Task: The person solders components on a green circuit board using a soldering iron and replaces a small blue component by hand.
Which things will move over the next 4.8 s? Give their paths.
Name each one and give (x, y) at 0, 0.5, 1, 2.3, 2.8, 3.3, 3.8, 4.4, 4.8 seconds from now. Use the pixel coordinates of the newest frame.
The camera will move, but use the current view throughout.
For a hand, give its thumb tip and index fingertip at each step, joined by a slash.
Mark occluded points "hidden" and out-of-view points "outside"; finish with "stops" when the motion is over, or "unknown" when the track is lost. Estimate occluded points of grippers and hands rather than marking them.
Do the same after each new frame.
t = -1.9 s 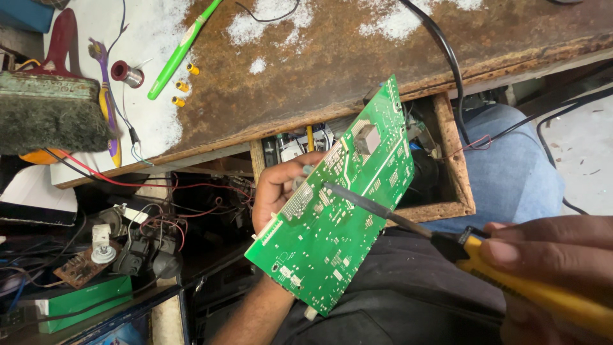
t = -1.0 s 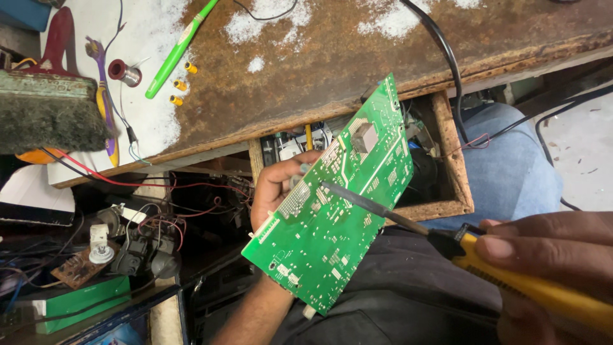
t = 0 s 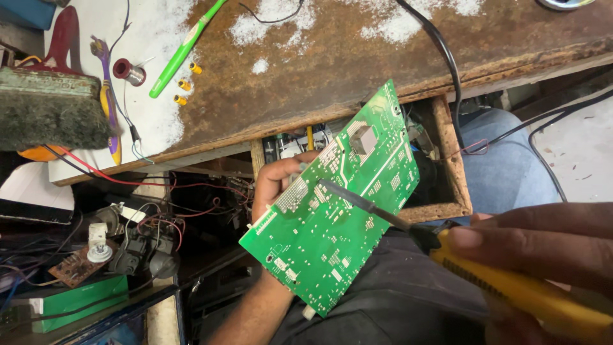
green circuit board: (333, 201) (333, 202) (458, 267) (490, 281) stops
yellow-handled soldering iron: (450, 249) (457, 252) (557, 132) (563, 188) (554, 188) (545, 182) outside outside outside
small blue capacitor: hidden hidden (403, 255) (443, 278) (445, 280) (440, 279) (324, 211) (217, 148) (160, 115)
left hand: (323, 191)/(303, 167) (329, 196)/(300, 168) (398, 263)/(388, 236) (463, 293)/(449, 275) (469, 287)/(444, 286) (462, 300)/(462, 269) (259, 187)/(251, 171) (142, 123)/(121, 106) (160, 120)/(145, 97)
right hand: (471, 273)/(460, 230) (471, 269)/(466, 226) (514, 236)/(528, 201) (493, 308)/outside (492, 304)/outside (477, 301)/(605, 286) (565, 239)/outside (546, 248)/outside (528, 266)/outside

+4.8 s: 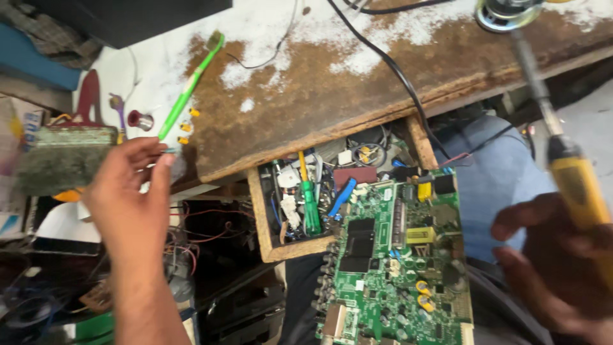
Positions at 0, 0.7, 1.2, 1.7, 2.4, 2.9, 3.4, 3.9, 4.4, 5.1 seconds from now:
green circuit board: (397, 263) (397, 263) (401, 269) (396, 257) (332, 205) (335, 205) (340, 205) (349, 210) (347, 212) (342, 214)
yellow-handled soldering iron: (571, 172) (572, 174) outside outside outside (574, 83) (516, 143) (469, 192) (452, 189) (440, 197)
left hand: (168, 156)/(156, 139) (171, 150)/(149, 112) (406, 254)/(444, 241) (417, 243)/(450, 239) (313, 189)/(295, 166) (316, 192)/(295, 165) (310, 194)/(298, 169) (327, 206)/(314, 172) (329, 209)/(315, 177) (334, 210)/(308, 180)
right hand: (499, 262)/(566, 242) (511, 252)/(574, 235) (556, 238)/(608, 227) outside outside unknown

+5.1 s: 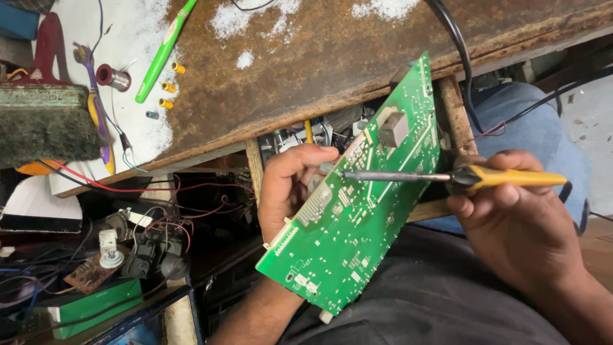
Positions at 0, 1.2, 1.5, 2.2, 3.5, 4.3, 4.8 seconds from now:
yellow-handled soldering iron: (479, 177) (463, 163) (465, 163) (462, 166) (462, 167) (470, 168) (472, 168)
left hand: (354, 196)/(322, 157) (350, 197)/(319, 161) (350, 199)/(317, 164) (344, 196)/(314, 164) (335, 182)/(310, 152) (338, 193)/(303, 159) (341, 191)/(306, 162)
right hand: (511, 189)/(504, 173) (494, 172)/(485, 153) (496, 171)/(484, 153) (489, 174)/(479, 155) (490, 181)/(484, 162) (496, 181)/(496, 169) (500, 181)/(493, 167)

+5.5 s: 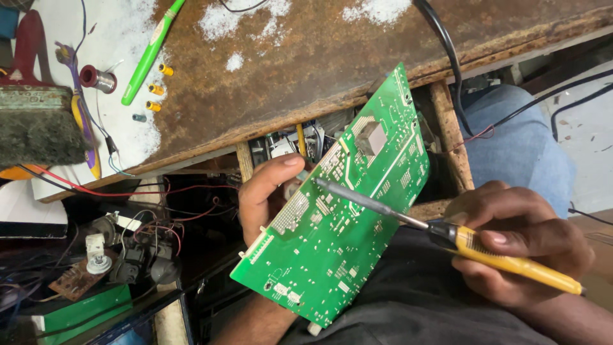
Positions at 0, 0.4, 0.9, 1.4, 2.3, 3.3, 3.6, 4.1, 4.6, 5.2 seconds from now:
yellow-handled soldering iron: (465, 240) (465, 225) (466, 227) (466, 231) (475, 232) (530, 216) (519, 211) (500, 224) (494, 220) (522, 213)
left hand: (334, 199)/(288, 170) (332, 198)/(289, 169) (337, 201)/(293, 169) (331, 199)/(291, 171) (329, 194)/(297, 171) (340, 193)/(303, 161) (335, 194)/(299, 162) (334, 197)/(297, 162) (337, 193)/(298, 165) (326, 186)/(297, 153)
right hand: (467, 261)/(499, 236) (478, 242)/(498, 215) (477, 244)/(497, 212) (478, 257)/(502, 223) (483, 255)/(519, 230) (539, 231)/(563, 208) (529, 228)/(552, 205) (530, 225)/(550, 203) (535, 222)/(554, 202) (549, 226)/(567, 211)

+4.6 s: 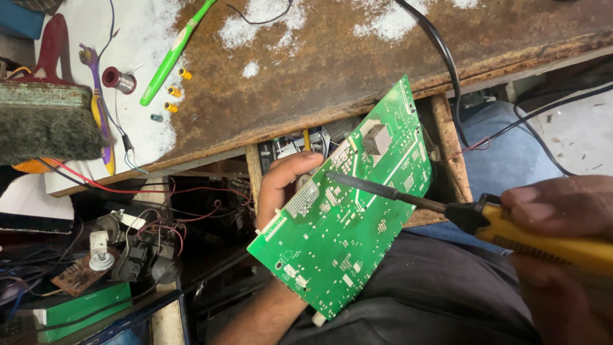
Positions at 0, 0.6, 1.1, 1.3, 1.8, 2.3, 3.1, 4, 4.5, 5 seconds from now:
green circuit board: (345, 201) (346, 201) (347, 202) (348, 201) (347, 202) (350, 206) (428, 275) (436, 280) (432, 280) (431, 275)
yellow-handled soldering iron: (490, 223) (516, 217) (496, 221) (495, 226) (485, 227) (539, 209) (527, 139) (548, 144) (542, 142) (547, 139)
small blue capacitor: hidden hidden hidden hidden hidden (302, 167) (378, 221) (388, 234) (344, 216) (361, 220)
left hand: (346, 193)/(311, 166) (336, 186)/(310, 155) (339, 187)/(310, 151) (337, 186)/(309, 154) (335, 183)/(306, 154) (308, 180)/(300, 154) (364, 231)/(371, 206) (381, 234)/(373, 227) (352, 226)/(346, 199) (373, 228)/(346, 207)
right hand: (528, 225)/(544, 207) (540, 229)/(557, 215) (535, 228)/(542, 216) (529, 229)/(536, 215) (513, 237)/(529, 223) (555, 236)/(548, 212) (530, 253)/(541, 184) (544, 251)/(559, 195) (547, 255)/(563, 193) (545, 256)/(565, 196)

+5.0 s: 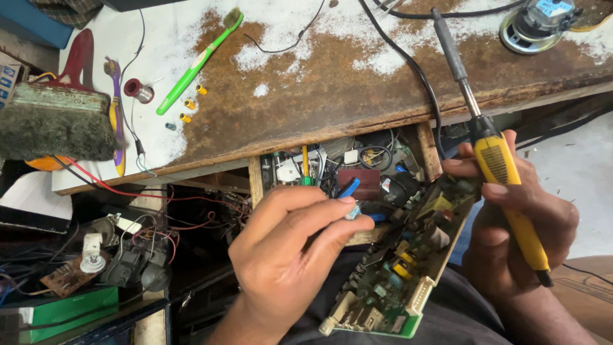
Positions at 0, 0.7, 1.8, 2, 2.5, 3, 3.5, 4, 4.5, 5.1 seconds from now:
green circuit board: (407, 257) (409, 263) (419, 259) (419, 258) (429, 257) (398, 256) (421, 263) (453, 267) (449, 267) (425, 264)
yellow-handled soldering iron: (491, 151) (500, 157) (591, 163) (596, 162) (592, 216) (553, 240) (566, 242) (589, 238) (562, 245) (567, 238)
small blue capacitor: (352, 212) hidden hidden (148, 128) (159, 127) stops
left hand: (362, 218)/(343, 196) (340, 201)/(334, 187) (149, 132)/(132, 109) (155, 131)/(137, 105) (411, 312)/(448, 269) (418, 308)/(427, 279) (438, 313)/(452, 283) (470, 311)/(478, 287) (474, 312)/(466, 296) outside/(447, 277)
right hand: (489, 236)/(506, 195) (477, 236)/(507, 200) (514, 222)/(558, 177) (479, 222)/(547, 186) (479, 260)/(571, 253) (467, 273)/(540, 274) (480, 276)/(559, 278) (493, 278)/(589, 286) (479, 281)/(570, 291) (481, 273)/(563, 278)

